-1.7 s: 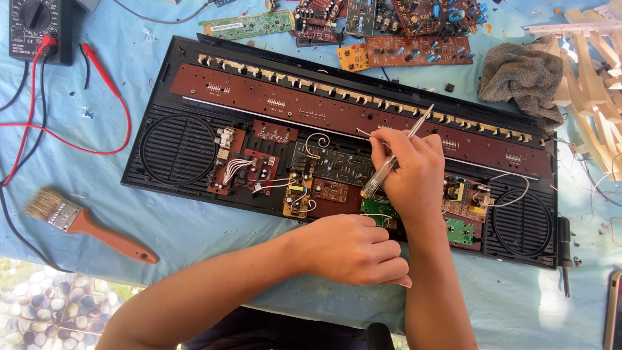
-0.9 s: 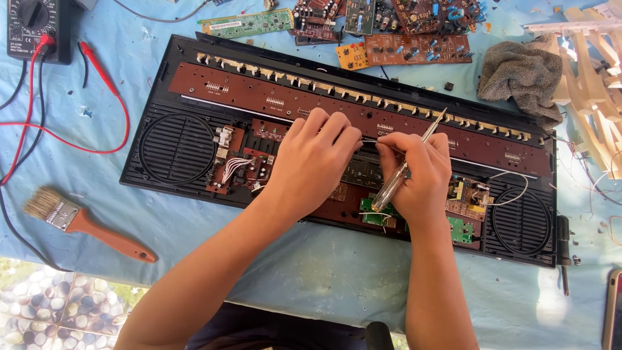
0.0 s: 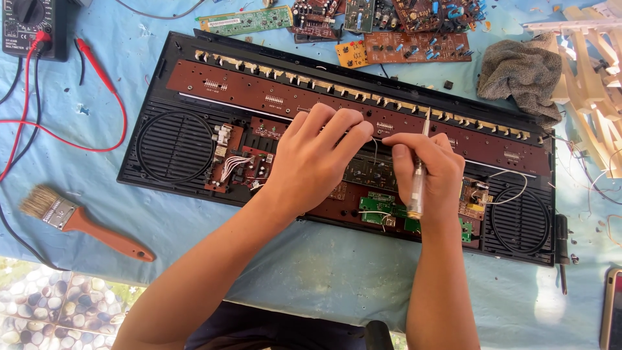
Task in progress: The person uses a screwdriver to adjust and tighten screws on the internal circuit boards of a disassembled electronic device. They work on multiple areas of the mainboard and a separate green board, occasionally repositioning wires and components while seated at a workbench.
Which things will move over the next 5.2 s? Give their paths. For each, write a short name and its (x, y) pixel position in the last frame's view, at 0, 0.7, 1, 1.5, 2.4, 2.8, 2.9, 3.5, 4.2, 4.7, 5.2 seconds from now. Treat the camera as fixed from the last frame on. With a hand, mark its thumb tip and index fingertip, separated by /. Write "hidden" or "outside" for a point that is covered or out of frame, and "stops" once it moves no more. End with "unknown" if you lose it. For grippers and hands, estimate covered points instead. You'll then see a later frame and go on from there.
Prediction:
clear-handled tester screwdriver: (421, 163) (411, 165) (405, 161) (398, 158) (392, 155) (388, 152) stops
short thin white wire: (375, 145) (372, 141) (370, 139) (367, 136) (360, 131) (357, 135) (354, 136) (357, 141) (361, 138) stops
left hand: (349, 124)/(362, 131) (355, 121)/(356, 130) (335, 117)/(343, 123) (323, 120)/(337, 114) (319, 120)/(335, 112) (319, 119)/(338, 108) (320, 118)/(341, 105) (347, 138)/(345, 137) (346, 147)/(356, 127) (346, 154)/(356, 130) (344, 153)/(353, 129)
right hand: (398, 144)/(387, 144) (372, 153)/(374, 153) (372, 150)/(372, 150) (369, 147)/(370, 147) (364, 146)/(365, 143) (359, 145)/(361, 141) (358, 144)/(360, 140) (357, 145)/(363, 146) (363, 141)/(369, 146) stops

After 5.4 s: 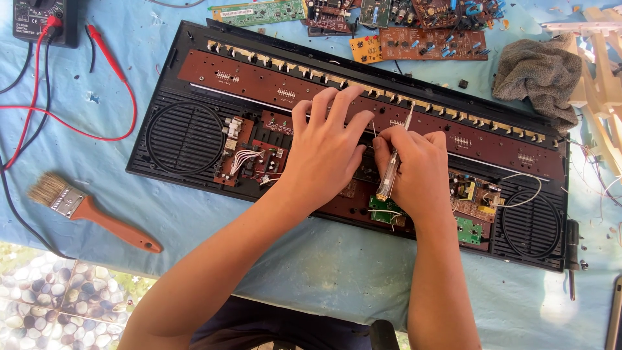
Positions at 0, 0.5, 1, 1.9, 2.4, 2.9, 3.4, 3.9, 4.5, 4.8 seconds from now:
clear-handled tester screwdriver: (398, 151) (397, 152) (401, 155) (413, 151) (406, 152) (402, 155) (405, 150) stops
short thin white wire: (374, 130) (374, 135) (378, 137) (378, 143) (374, 142) (372, 145) (375, 143) (373, 135) hidden hidden
left hand: (354, 147)/(363, 119) (353, 145)/(350, 124) (353, 144)/(350, 125) (358, 118)/(363, 132) (350, 118)/(356, 139) (348, 120)/(354, 140) (349, 122)/(355, 141) (347, 118)/(351, 137) (355, 123)/(355, 141) (352, 124)/(355, 137)
right hand: (375, 138)/(382, 144) (374, 144)/(382, 150) (380, 143)/(386, 151) (387, 137)/(384, 138) (380, 136)/(382, 140) (377, 141)/(377, 145) (381, 136)/(384, 139) (373, 139)/(375, 138) (371, 141)/(376, 129) (375, 141)/(379, 134)

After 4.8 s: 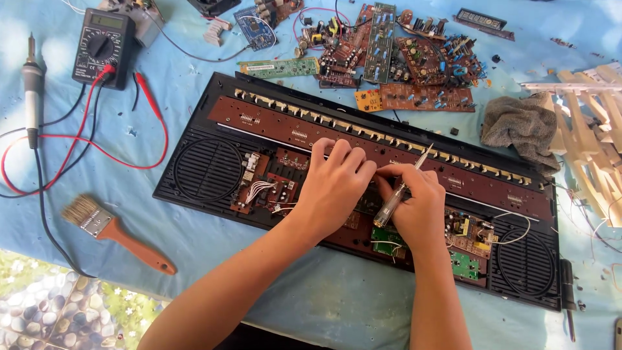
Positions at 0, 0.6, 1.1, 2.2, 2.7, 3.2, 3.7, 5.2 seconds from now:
clear-handled tester screwdriver: (404, 185) (403, 181) (404, 181) (396, 180) stops
left hand: (358, 164)/(360, 175) (352, 166)/(353, 168) (355, 176)/(351, 164) (357, 176)/(352, 163) (356, 177)/(352, 164) (357, 177)/(352, 164) (358, 176)/(353, 164) (359, 167)/(357, 169)
right hand: (377, 179)/(381, 173) (381, 172)/(379, 164) (383, 173)/(381, 165) (376, 175)/(374, 167) (376, 174)/(374, 164) (376, 171)/(373, 163) (380, 170)/(372, 166) (372, 173)/(379, 162)

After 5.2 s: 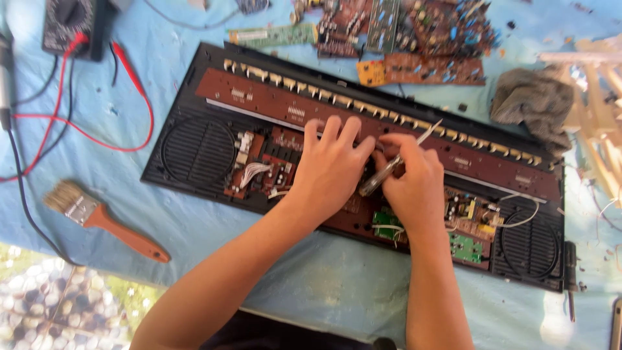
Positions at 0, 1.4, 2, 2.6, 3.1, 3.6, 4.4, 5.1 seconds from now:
left hand: (359, 147)/(358, 150) (355, 151)/(360, 148) (350, 154)/(357, 147) (356, 150)/(360, 148) (358, 149)/(362, 147) (361, 144)/(366, 145) (373, 131)/(379, 141) (371, 138)/(371, 142)
right hand: (373, 153)/(381, 141) (379, 150)/(379, 149) stops

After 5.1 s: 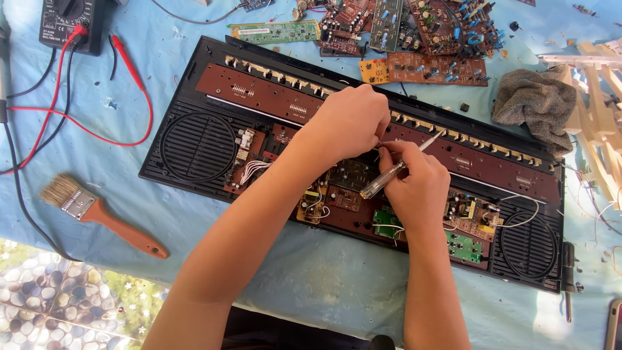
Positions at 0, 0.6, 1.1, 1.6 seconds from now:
left hand: (372, 137)/(372, 141) (377, 138)/(375, 139) (377, 129)/(372, 133) (385, 132)/(374, 132)

